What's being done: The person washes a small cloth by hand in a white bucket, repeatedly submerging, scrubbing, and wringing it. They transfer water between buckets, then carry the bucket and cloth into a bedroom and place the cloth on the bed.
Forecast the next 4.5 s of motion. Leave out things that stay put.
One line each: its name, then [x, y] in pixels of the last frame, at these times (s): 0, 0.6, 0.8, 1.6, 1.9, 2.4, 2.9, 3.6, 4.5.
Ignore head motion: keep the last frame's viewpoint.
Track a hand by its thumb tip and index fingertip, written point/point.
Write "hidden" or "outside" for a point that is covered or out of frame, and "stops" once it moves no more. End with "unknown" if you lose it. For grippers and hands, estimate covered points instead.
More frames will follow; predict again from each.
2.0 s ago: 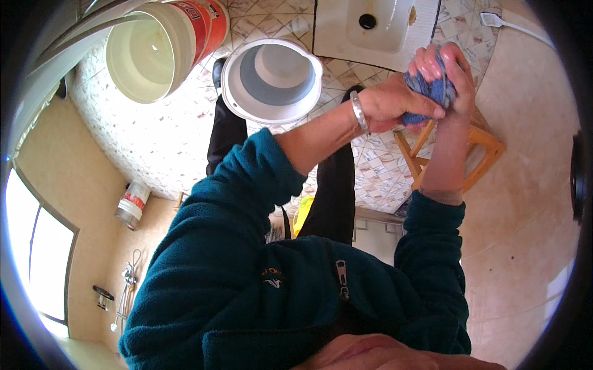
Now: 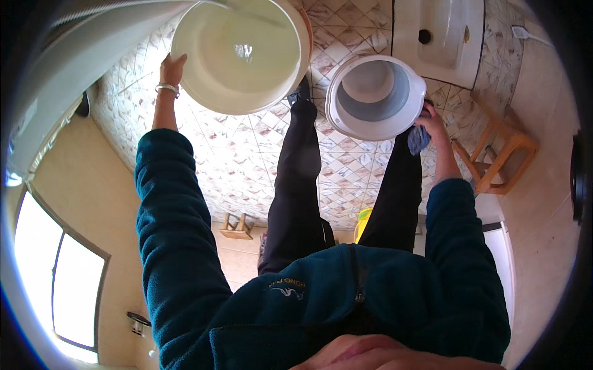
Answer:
blue-gray cloth: [418, 140] [442, 136] [443, 121] [447, 103] [452, 105] [449, 105] [444, 108] [423, 134] [418, 109]
white and gray bucket: [375, 97] [416, 78] [414, 69] [423, 75] [429, 77] [423, 75] [421, 71] [391, 85] [405, 88]
large red and white bucket: [241, 54] [283, 52] [324, 58] [432, 72] [435, 73] [432, 72] [417, 66] [252, 51] [246, 57]
left hand: [188, 55]/[183, 50] [202, 65]/[200, 57] [235, 70]/[223, 65] [350, 64]/[317, 52] [357, 67]/[324, 53] [365, 70]/[331, 51] [346, 64]/[315, 50] [185, 65]/[181, 59] [185, 68]/[182, 66]
right hand: [415, 119]/[418, 104] [446, 104]/[450, 102] [447, 87]/[453, 82] [449, 71]/[448, 62] [454, 72]/[451, 63] [446, 68]/[447, 53] [443, 74]/[445, 62] [427, 108]/[429, 98] [437, 100]/[434, 97]

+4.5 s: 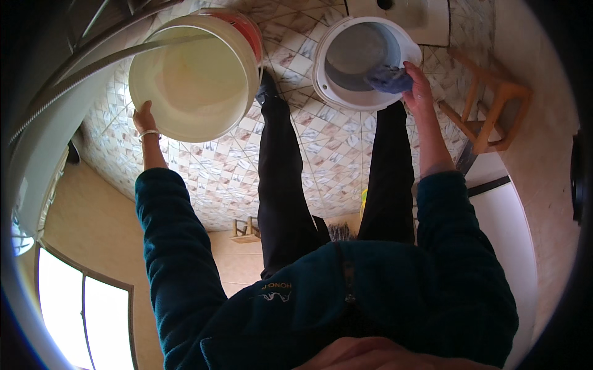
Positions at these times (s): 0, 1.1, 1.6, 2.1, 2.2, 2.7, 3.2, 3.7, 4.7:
blue-gray cloth: [389, 80] [351, 47] [351, 47] [351, 47] [351, 47] [351, 47] [351, 47] [351, 47] [362, 81]
large red and white bucket: [196, 76] [235, 70] [265, 95] [273, 92] [276, 90] [258, 87] [212, 56] [207, 58] [216, 57]
left hand: [148, 100]/[147, 98] [174, 109]/[172, 90] [217, 133]/[203, 115] [250, 135]/[225, 117] [253, 131]/[228, 113] [202, 116]/[188, 97] [151, 89]/[152, 71] [152, 85]/[143, 76] [362, 68]/[368, 64]
right hand: [407, 66]/[404, 63] [292, 85]/[300, 74] [322, 101]/[324, 101] [317, 98]/[315, 95] [318, 99]/[316, 98] [316, 105]/[319, 99] [269, 86]/[284, 80] [319, 75]/[320, 68] [368, 107]/[375, 108]

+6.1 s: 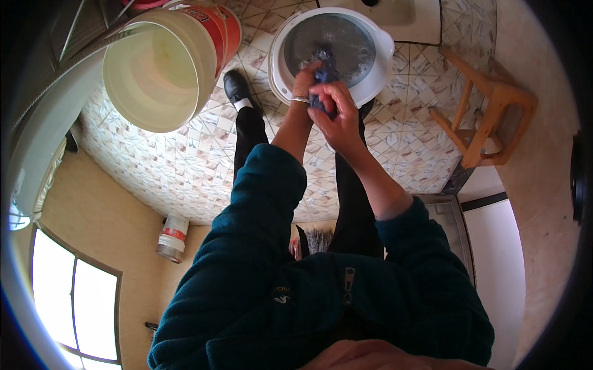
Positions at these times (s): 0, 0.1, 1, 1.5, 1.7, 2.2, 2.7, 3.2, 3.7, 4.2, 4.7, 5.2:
blue-gray cloth: [323, 74] [321, 67] [324, 72] [319, 76] [330, 62] [320, 62] [324, 80] [325, 64] [319, 75] [314, 76] [321, 66] [316, 92]
left hand: [318, 59]/[325, 57] [313, 59]/[324, 59] [306, 58]/[306, 57] [312, 65]/[322, 61] [314, 62]/[309, 50] [303, 69]/[303, 63] [303, 62]/[325, 62] [288, 56]/[292, 46] [297, 59]/[302, 57] [302, 67]/[315, 66] [300, 68]/[297, 57] [307, 68]/[321, 65]
right hand: [313, 109]/[320, 103] [311, 91]/[321, 89] [324, 89]/[332, 76] [322, 76]/[330, 76] [347, 53]/[350, 51] [330, 67]/[333, 64] [312, 113]/[321, 112] [355, 51]/[360, 39] [317, 97]/[325, 85] [317, 62]/[328, 66] [338, 62]/[335, 53] [298, 125]/[311, 118]

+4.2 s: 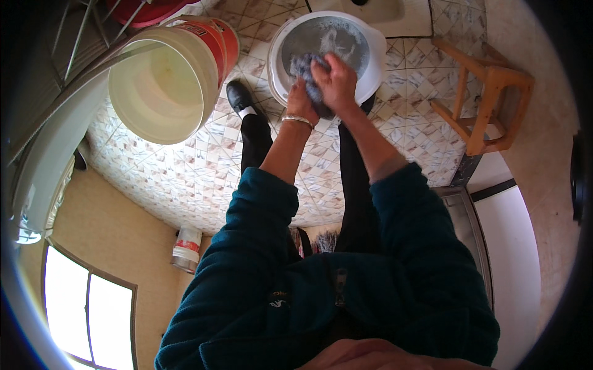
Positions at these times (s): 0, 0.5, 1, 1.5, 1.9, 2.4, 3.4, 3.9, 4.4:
blue-gray cloth: [312, 80] [318, 69] [316, 94] [319, 59] [316, 68] [313, 81] [310, 97] [319, 69] [311, 69]
left hand: [300, 72]/[312, 69] [298, 72]/[294, 62] [305, 72]/[318, 68] [278, 67]/[290, 63] [291, 70]/[296, 64] [294, 75]/[310, 69] [304, 60]/[308, 55] [297, 74]/[301, 67] [289, 63]/[296, 60]
right hand: [313, 66]/[324, 68] [334, 64]/[331, 56] [300, 126]/[311, 119] [341, 54]/[345, 40] [324, 73]/[322, 61] [298, 104]/[312, 105] [305, 130]/[313, 123] [336, 49]/[343, 51] [316, 82]/[317, 78]

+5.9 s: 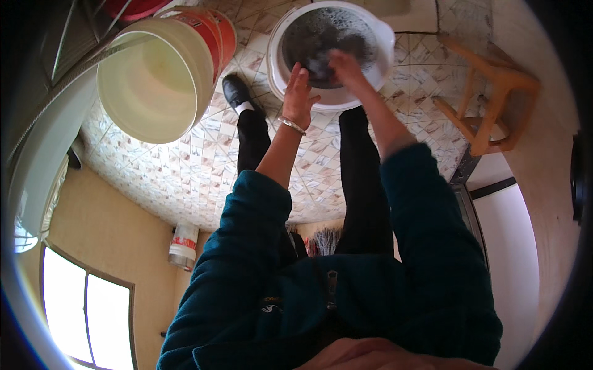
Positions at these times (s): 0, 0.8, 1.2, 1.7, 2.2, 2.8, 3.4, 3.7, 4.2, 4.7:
blue-gray cloth: [322, 61] [321, 60] [311, 63] [310, 82] [315, 58] [318, 97] [320, 59] [316, 66] [315, 91] [327, 54]
left hand: [304, 70]/[302, 66] [294, 59]/[299, 54] [299, 54]/[298, 48] [298, 63]/[309, 56] [285, 65]/[284, 55] [311, 64]/[316, 56] [285, 65]/[288, 59] [280, 62]/[287, 59] [305, 68]/[316, 57] [293, 71]/[294, 61]
right hand: [329, 65]/[324, 61] [344, 44]/[350, 42] [321, 65]/[328, 63] [311, 87]/[322, 89] [337, 52]/[339, 49] [309, 121]/[318, 106] [343, 42]/[347, 39] [329, 64]/[327, 54] [304, 115]/[309, 102] [346, 42]/[351, 40]

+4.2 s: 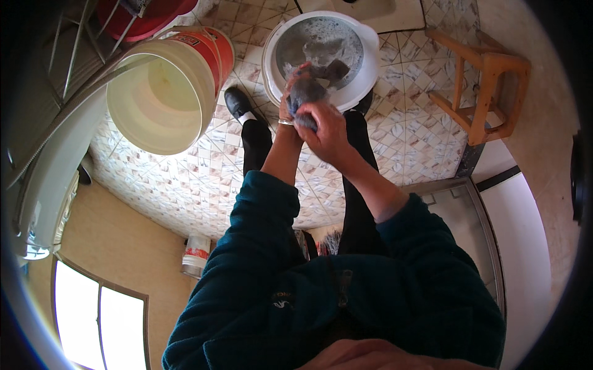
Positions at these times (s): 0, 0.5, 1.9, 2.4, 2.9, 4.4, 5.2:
blue-gray cloth: [308, 97] [318, 61] [337, 100] [321, 89] [354, 144] [245, 73] [268, 116]
white and gray bucket: [321, 62] [321, 62] [321, 62] [321, 62] [321, 62] [321, 62] [332, 34]
left hand: [298, 76]/[307, 65] [286, 80]/[288, 71] [354, 113]/[348, 93] [348, 113]/[333, 89] [353, 167]/[379, 132] [265, 90]/[237, 78] [287, 133]/[273, 122]
right hand: [299, 120]/[302, 108] [335, 48]/[339, 46] [331, 80]/[325, 62] [315, 78]/[313, 60] [402, 107]/[364, 112] [313, 94]/[319, 70] [349, 47]/[346, 46]

